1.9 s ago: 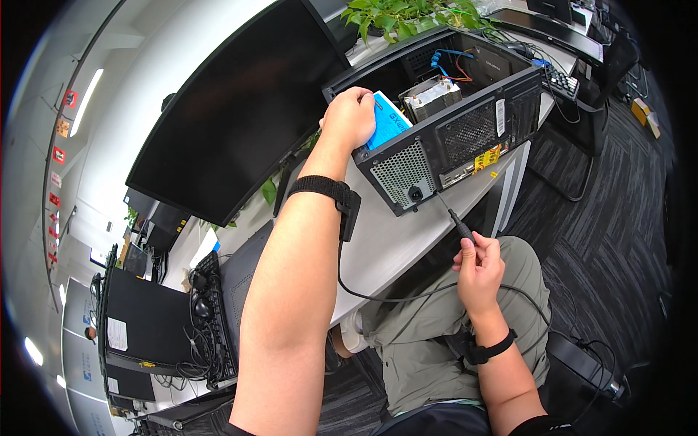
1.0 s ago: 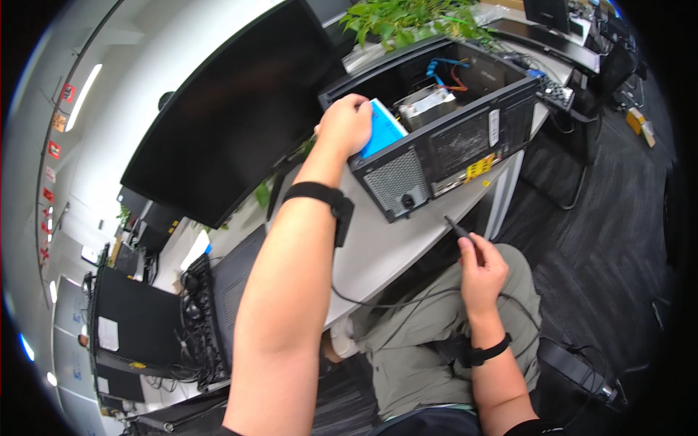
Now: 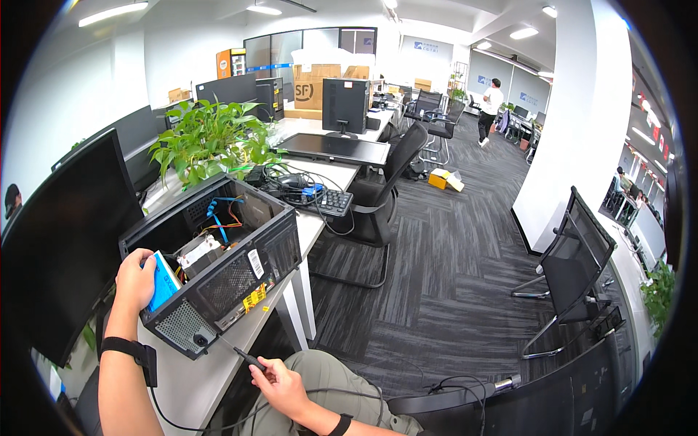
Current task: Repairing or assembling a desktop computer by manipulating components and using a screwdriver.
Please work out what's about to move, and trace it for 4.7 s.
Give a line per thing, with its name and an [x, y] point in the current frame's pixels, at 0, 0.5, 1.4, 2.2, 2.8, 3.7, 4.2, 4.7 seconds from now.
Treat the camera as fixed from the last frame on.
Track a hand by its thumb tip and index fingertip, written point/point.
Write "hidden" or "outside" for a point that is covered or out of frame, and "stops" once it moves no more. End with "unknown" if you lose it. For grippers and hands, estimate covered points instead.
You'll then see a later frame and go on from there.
right hand: [251, 370]/[258, 360] [247, 370]/[253, 366] [264, 362]/[270, 356] [259, 367]/[262, 357] stops

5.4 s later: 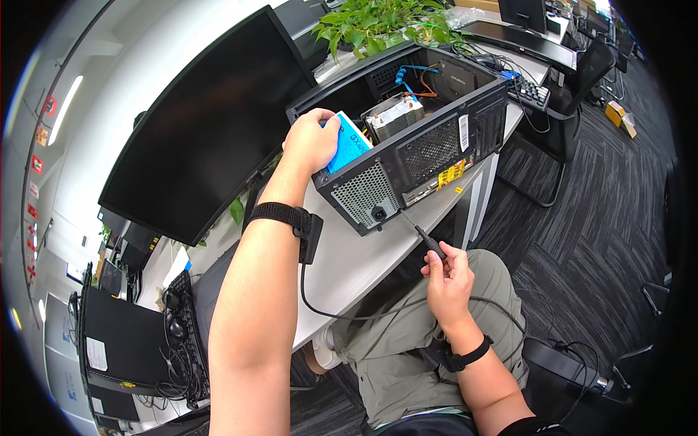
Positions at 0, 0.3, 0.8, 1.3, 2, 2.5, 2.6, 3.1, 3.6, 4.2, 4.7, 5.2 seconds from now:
black-handled screwdriver: [428, 239] [424, 240] [422, 242] [427, 241] [432, 236] [428, 243] [429, 242] [443, 239] [427, 252] [421, 261] [413, 267] hidden
small dark screw: hidden hidden hidden hidden hidden hidden hidden hidden [311, 237] hidden hidden [353, 205]
left hand: [335, 119]/[331, 118] [335, 118]/[329, 117] [337, 119]/[334, 117] [340, 120]/[337, 117] [340, 117]/[341, 117] [341, 118]/[341, 117] [341, 119]/[342, 118] [332, 117]/[331, 105] [300, 238]/[292, 229] [314, 239]/[312, 236] [321, 236]/[318, 229] [344, 219]/[346, 208]
right hand: [430, 254]/[437, 246] [425, 251]/[432, 253] [433, 244]/[426, 259] [431, 252]/[435, 246] [444, 239]/[435, 247] [443, 242]/[424, 256] [443, 244]/[427, 256] [459, 237]/[451, 235] [449, 242]/[437, 247] [442, 251]/[433, 257] [432, 256]/[425, 263] unknown

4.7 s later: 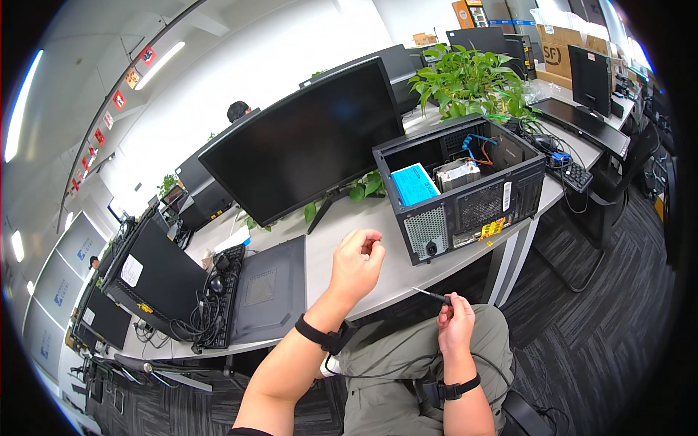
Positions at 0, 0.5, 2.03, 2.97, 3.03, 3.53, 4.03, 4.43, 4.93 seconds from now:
left hand: [378, 245]/[377, 240] [400, 236]/[403, 228] [409, 225]/[408, 218] stops

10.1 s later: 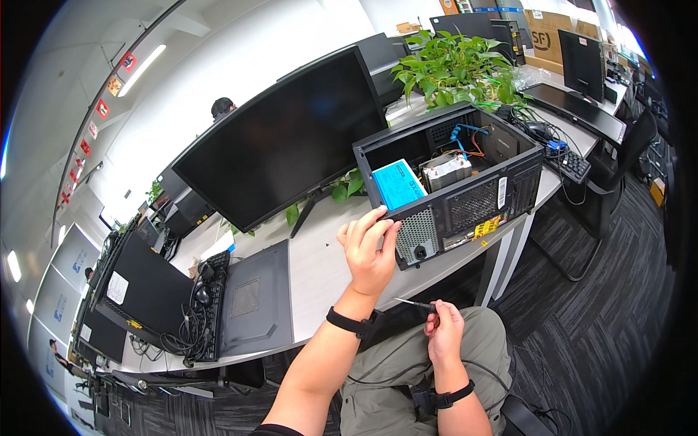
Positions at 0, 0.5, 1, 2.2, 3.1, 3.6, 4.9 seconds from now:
black-handled screwdriver: hidden [421, 305] hidden [421, 306] [429, 312] [427, 320] [457, 254]
left hand: [397, 227]/[392, 220] [397, 229]/[394, 221] [397, 231]/[396, 220] [394, 228]/[392, 222] [384, 220]/[383, 211] [396, 175]/[392, 168] [416, 198]/[404, 197]

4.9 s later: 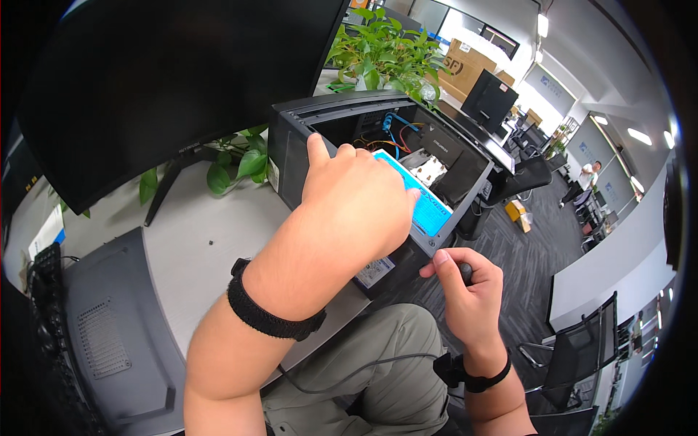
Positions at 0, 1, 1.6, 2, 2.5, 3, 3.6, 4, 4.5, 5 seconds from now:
black-handled screwdriver: [464, 270] [478, 267] [471, 272] [471, 274] [473, 276] [475, 275] [471, 276] [469, 279] [474, 273] [500, 290]
right hand: [436, 256]/[429, 261] [441, 258]/[451, 248] [441, 254]/[446, 250] [441, 255]/[445, 251] [440, 254]/[445, 252] [441, 255]/[447, 250] [438, 254]/[446, 249] [440, 255]/[446, 251] [455, 273]/[454, 267] [508, 312]/[516, 293]

